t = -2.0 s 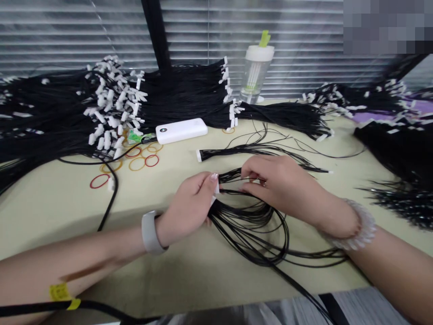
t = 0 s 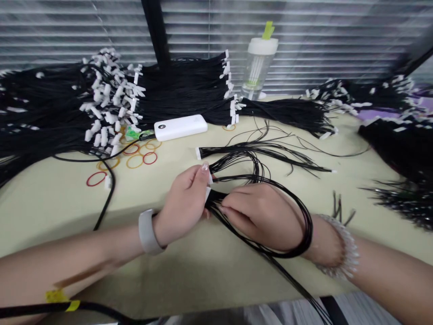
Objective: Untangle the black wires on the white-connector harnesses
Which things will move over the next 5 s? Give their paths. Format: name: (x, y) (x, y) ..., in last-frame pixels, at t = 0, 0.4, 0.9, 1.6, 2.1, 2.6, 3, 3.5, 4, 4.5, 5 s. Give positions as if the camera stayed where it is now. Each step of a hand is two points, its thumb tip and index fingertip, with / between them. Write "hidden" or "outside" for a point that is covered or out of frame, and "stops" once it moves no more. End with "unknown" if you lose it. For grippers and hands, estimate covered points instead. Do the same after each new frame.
looped black wire harness with white connectors: (248, 203) (249, 204) (248, 200) (247, 211) (247, 213) (247, 214) (246, 214) (246, 217) (250, 201) stops
left hand: (211, 166)/(212, 186) (212, 165)/(212, 186) (211, 167)/(212, 188) (215, 169)/(213, 192) (216, 171)/(211, 195) (219, 170)/(214, 196) (218, 170)/(214, 197) (219, 173)/(212, 199) (209, 167)/(210, 187) stops
right hand: (223, 208)/(231, 216) (224, 210)/(232, 216) (305, 127)/(292, 127) (243, 179)/(243, 181) (241, 184)/(242, 184) (245, 183)/(244, 186) (246, 184)/(247, 188) (242, 189)/(240, 192) (261, 187)/(291, 184) (226, 211)/(229, 219) (255, 197)/(262, 208)

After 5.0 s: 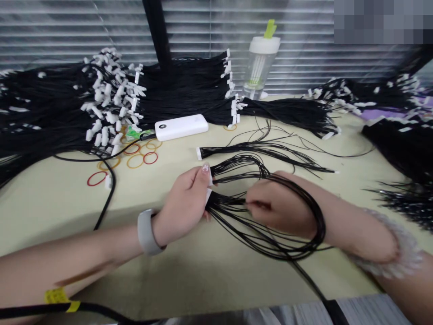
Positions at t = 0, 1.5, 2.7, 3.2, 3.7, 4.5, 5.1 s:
left hand: (212, 166)/(211, 189) (218, 173)/(213, 196) (209, 166)/(209, 187) (211, 167)/(210, 188) (215, 168)/(213, 190) (217, 171)/(214, 192) (218, 172)/(213, 195)
right hand: (256, 199)/(263, 209) (241, 182)/(241, 186) (255, 212)/(276, 219) (229, 207)/(234, 221) unknown

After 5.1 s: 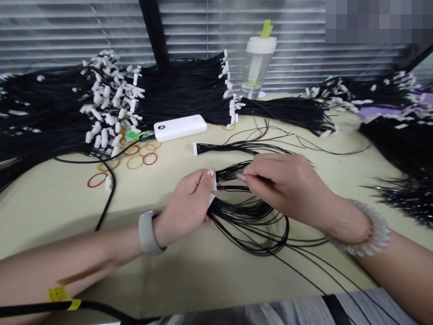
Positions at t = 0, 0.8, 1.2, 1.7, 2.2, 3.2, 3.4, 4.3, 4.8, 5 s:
looped black wire harness with white connectors: (247, 209) (247, 211) (247, 212) (249, 215) (248, 214) (248, 201) (248, 202) (246, 199) (245, 202) (243, 198)
right hand: (246, 178)/(251, 185) (246, 188)/(243, 191) (247, 189)/(238, 193) (250, 187)/(242, 195) (244, 184)/(245, 185) (233, 210)/(237, 216) (237, 212)/(240, 217) (286, 146)/(284, 150) (274, 152)/(267, 156) (280, 186)/(282, 194)

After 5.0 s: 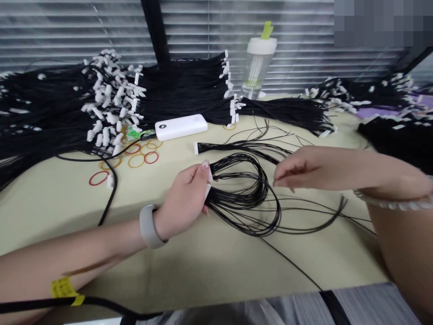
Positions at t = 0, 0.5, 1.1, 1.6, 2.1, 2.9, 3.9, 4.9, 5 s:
looped black wire harness with white connectors: (244, 196) (244, 195) (247, 202) (249, 205) (250, 212) (252, 216) (250, 218) (249, 192) (247, 195)
left hand: (212, 166)/(211, 185) (213, 167)/(211, 184) (217, 169)/(216, 190) (220, 170)/(216, 193) (222, 172)/(217, 194) (225, 175)/(216, 197) (224, 175)/(217, 199) (206, 161)/(207, 181) (204, 160)/(206, 179)
right hand: (280, 184)/(282, 192) (294, 136)/(287, 138) (261, 167)/(256, 127) (257, 171)/(261, 172) (244, 186)/(245, 189) (248, 191)/(248, 198) (239, 187)/(239, 194) (262, 179)/(299, 187) (259, 197)/(296, 204)

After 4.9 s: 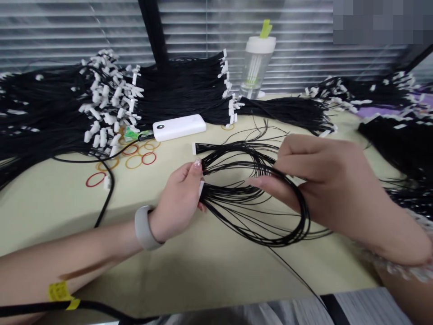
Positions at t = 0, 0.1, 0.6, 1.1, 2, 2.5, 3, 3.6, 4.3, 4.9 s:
looped black wire harness with white connectors: (245, 194) (243, 197) (244, 196) (243, 194) (245, 200) (244, 201) (245, 201) (244, 200) (245, 213) (246, 217)
left hand: (202, 162)/(203, 182) (200, 161)/(202, 181) (202, 164)/(203, 182) (201, 162)/(203, 183) (203, 164)/(202, 186) (207, 164)/(203, 186) (207, 165)/(203, 186) (208, 167)/(208, 188) (214, 171)/(210, 195) (218, 174)/(213, 198)
right hand: (258, 181)/(296, 190) (255, 200)/(293, 206) (257, 204)/(269, 215) unknown

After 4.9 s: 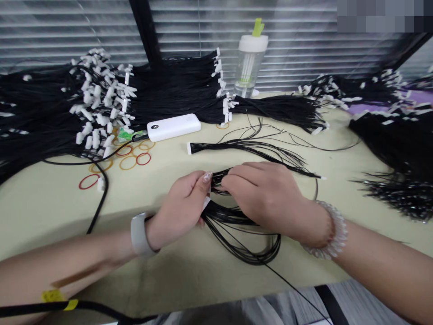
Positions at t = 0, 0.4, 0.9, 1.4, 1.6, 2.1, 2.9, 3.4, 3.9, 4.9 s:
looped black wire harness with white connectors: (240, 214) (238, 202) (238, 199) (240, 197) (240, 197) (240, 200) (240, 208) (240, 210) (239, 206) (236, 191)
left hand: (212, 173)/(208, 196) (204, 167)/(203, 189) (198, 163)/(199, 186) (200, 164)/(201, 185) (200, 164)/(202, 185) (208, 168)/(206, 189) (212, 171)/(206, 193) (213, 173)/(207, 195) (210, 170)/(204, 192) (195, 161)/(199, 182)
right hand: (231, 188)/(229, 192) (240, 178)/(248, 162) (233, 214)/(253, 220) (229, 201)/(239, 210) (243, 193)/(250, 200) (340, 86)/(340, 70) (235, 176)/(235, 180) (230, 181)/(230, 186) (241, 175)/(247, 176) (269, 193)/(277, 198)

